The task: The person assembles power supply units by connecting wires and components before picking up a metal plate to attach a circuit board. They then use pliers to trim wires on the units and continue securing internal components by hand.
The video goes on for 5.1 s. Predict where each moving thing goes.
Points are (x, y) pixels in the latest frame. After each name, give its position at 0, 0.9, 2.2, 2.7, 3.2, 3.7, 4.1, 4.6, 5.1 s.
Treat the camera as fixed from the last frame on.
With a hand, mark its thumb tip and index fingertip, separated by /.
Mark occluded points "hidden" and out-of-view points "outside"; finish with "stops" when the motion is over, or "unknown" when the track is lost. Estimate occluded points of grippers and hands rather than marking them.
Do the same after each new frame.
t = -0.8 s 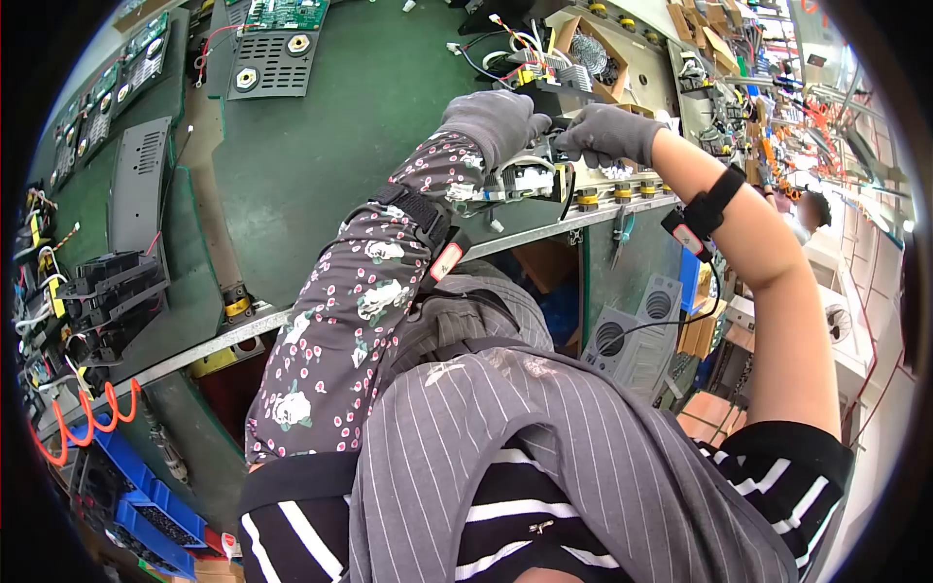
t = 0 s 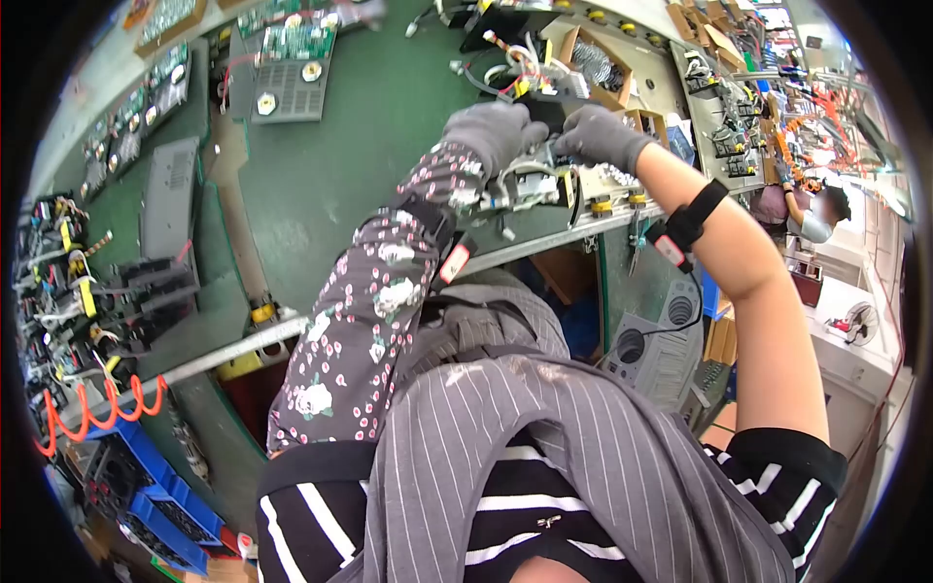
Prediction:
black power supply unit with wires: (528, 178) (523, 176) (516, 178) (520, 178) (517, 176) (513, 174) (506, 150) stops
black power supply unit with wires: (542, 87) (542, 87) (591, 99) (643, 87) (546, 77) (523, 69) (530, 72) (547, 64) (533, 70)
left hand: (546, 131)/(519, 129) (525, 142)/(509, 131) (522, 140)/(507, 132) (522, 145)/(505, 133) (518, 146)/(500, 132) (505, 145)/(481, 130) (497, 119)/(470, 112) (512, 41)/(493, 24) (497, 47)/(472, 46)
right hand: (556, 151)/(570, 151) (567, 94)/(537, 130) (604, 144)/(597, 131) (657, 80)/(656, 73) (497, 52)/(490, 48) (465, 52)/(488, 52) (472, 56)/(493, 54) (560, 34)/(550, 27) (516, 44)/(518, 34)

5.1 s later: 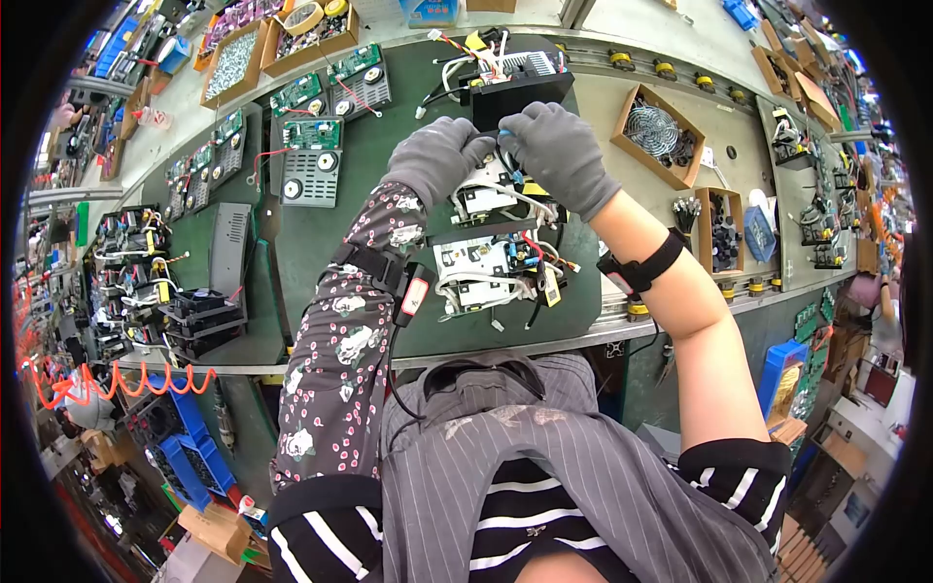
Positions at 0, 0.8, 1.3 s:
right hand: (504, 140)/(512, 124) (542, 152)/(535, 152) (540, 150)/(548, 147)

